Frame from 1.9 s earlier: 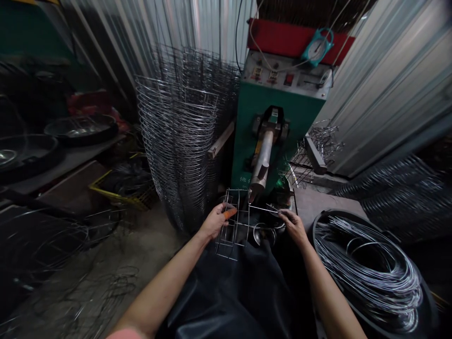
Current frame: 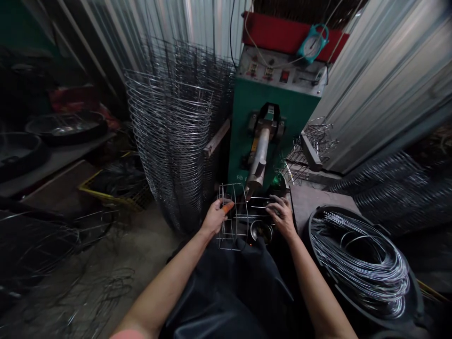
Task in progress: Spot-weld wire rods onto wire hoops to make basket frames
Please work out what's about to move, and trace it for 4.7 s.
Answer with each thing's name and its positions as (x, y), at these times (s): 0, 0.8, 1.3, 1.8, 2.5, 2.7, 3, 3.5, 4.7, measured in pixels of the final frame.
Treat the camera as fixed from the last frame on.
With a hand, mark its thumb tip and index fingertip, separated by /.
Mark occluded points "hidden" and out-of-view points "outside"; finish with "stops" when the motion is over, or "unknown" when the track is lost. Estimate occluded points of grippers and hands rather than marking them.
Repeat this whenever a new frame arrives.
wire basket frame: (234, 217) (234, 211) (234, 213) (233, 212) (224, 297) (227, 288) (221, 279) (223, 258) (212, 258)
left hand: (236, 203)/(231, 204) (237, 196)/(232, 197) (237, 195)/(232, 196) (237, 195)/(233, 196) (210, 244)/(217, 245) (209, 250)/(214, 253) (198, 248)/(209, 250) (198, 270)/(198, 253) (200, 281)/(198, 250)
right hand: (266, 208)/(264, 208) (261, 201)/(260, 203) (262, 200)/(261, 203) (261, 201)/(261, 203) (266, 278)/(258, 263) (259, 306)/(249, 297) (248, 309)/(241, 305) (239, 293)/(234, 291) (278, 235)/(277, 231)

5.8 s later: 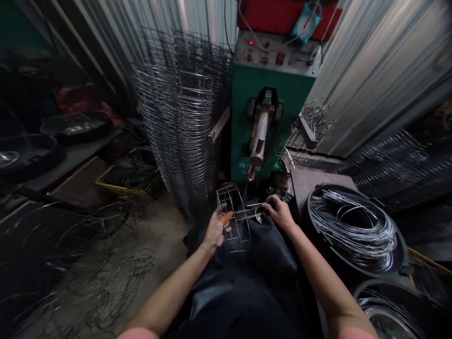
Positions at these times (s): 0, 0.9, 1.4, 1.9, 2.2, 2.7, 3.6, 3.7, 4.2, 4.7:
wire basket frame: (234, 218) (243, 202) (243, 200) (245, 199) (244, 197) (242, 191) (242, 192) (242, 197) (233, 233) (234, 235)
left hand: (233, 213)/(226, 205) (242, 189)/(235, 187) (243, 186)/(236, 184) (244, 184)/(237, 183) (244, 184)/(237, 181) (241, 180)/(234, 178) (241, 177)/(234, 176) (239, 183)/(234, 181) (212, 208)/(218, 209) (208, 212)/(221, 213)
right hand: (262, 204)/(262, 201) (262, 182)/(261, 184) (263, 180)/(262, 181) (263, 180)/(263, 180) (267, 188)/(269, 189) (260, 182)/(261, 183) (258, 180)/(260, 182) (258, 186)/(260, 188) (303, 200)/(301, 189) (304, 201)/(299, 195)

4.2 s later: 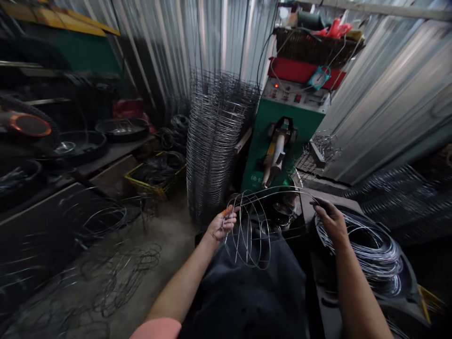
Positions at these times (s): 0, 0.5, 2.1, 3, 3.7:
wire basket frame: (249, 228) (251, 229) (251, 262) (257, 253) (259, 249)
left hand: (232, 206)/(237, 207) (227, 209)/(237, 212) (252, 194)/(258, 192) (258, 188)/(260, 188) (256, 186)/(259, 187)
right hand: (311, 205)/(310, 197) (314, 203)/(309, 199) (273, 202)/(266, 194) (272, 192)/(268, 190) (272, 191)/(270, 193)

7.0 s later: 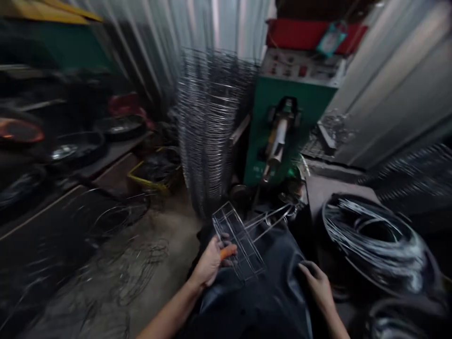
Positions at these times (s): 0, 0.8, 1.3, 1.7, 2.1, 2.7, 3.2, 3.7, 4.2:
wire basket frame: (239, 241) (249, 228) (248, 224) (247, 218) (248, 213) (247, 210) (245, 209) (245, 209) (246, 213)
left hand: (238, 244)/(229, 235) (245, 230)/(237, 222) (244, 225)/(236, 220) (244, 218)/(235, 215) (244, 212)/(236, 210) (244, 210)/(236, 208) (243, 207)/(236, 206) (236, 201)/(224, 195) (267, 188)/(260, 189)
right hand: (299, 260)/(298, 260) (289, 205)/(287, 212) (281, 196)/(279, 203) (277, 189)/(274, 196) (275, 185)/(273, 190) (272, 196)/(268, 196) (264, 212)/(258, 211) stops

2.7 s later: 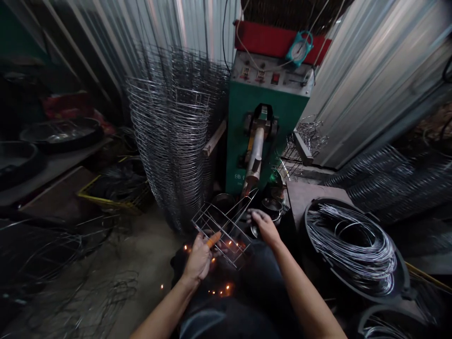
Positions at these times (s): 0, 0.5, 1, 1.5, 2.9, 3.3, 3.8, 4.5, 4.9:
wire basket frame: (222, 234) (221, 234) (220, 234) (222, 238) (212, 242) (224, 261) (233, 267) (227, 251) (222, 255)
short wire rod: hidden hidden hidden hidden hidden hidden hidden (337, 280) (259, 220)
left hand: (219, 236)/(210, 233) (218, 233)/(209, 231) (208, 227)/(194, 219) (245, 204)/(237, 205) (209, 296)/(215, 263) (205, 307)/(224, 313) (216, 254)/(216, 246) (214, 252)/(209, 246) (208, 257)/(203, 248)
right hand: (250, 214)/(247, 213) (242, 234)/(236, 232) (240, 235)/(234, 233) (239, 236)/(233, 234) (243, 240)/(235, 238) (277, 268)/(271, 256) outside (342, 291)/(338, 295) (261, 219)/(259, 224)

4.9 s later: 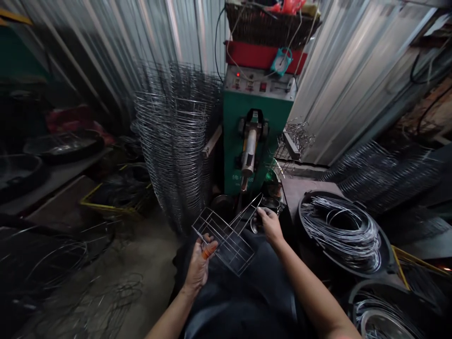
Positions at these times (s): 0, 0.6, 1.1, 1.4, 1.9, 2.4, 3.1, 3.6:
wire basket frame: (225, 240) (223, 241) (223, 234) (222, 236) (221, 236) (222, 231) (222, 223) (219, 220)
short wire rod: (256, 208) (255, 212) (258, 213) (254, 212) (253, 211) (248, 200) (245, 191) hidden
left hand: (213, 242)/(207, 236) (205, 240)/(199, 234) (215, 227)/(209, 219) (238, 204)/(236, 205) (249, 219)/(244, 214) (245, 208)/(238, 204) (243, 197)/(237, 195) (241, 195)/(234, 194)
right hand: (257, 207)/(256, 212) (257, 211)/(256, 219) (260, 212)/(259, 219) (256, 211)/(254, 217) (256, 210)/(254, 217) (251, 199)/(249, 205) (249, 193)/(247, 198) (241, 224)/(236, 228)

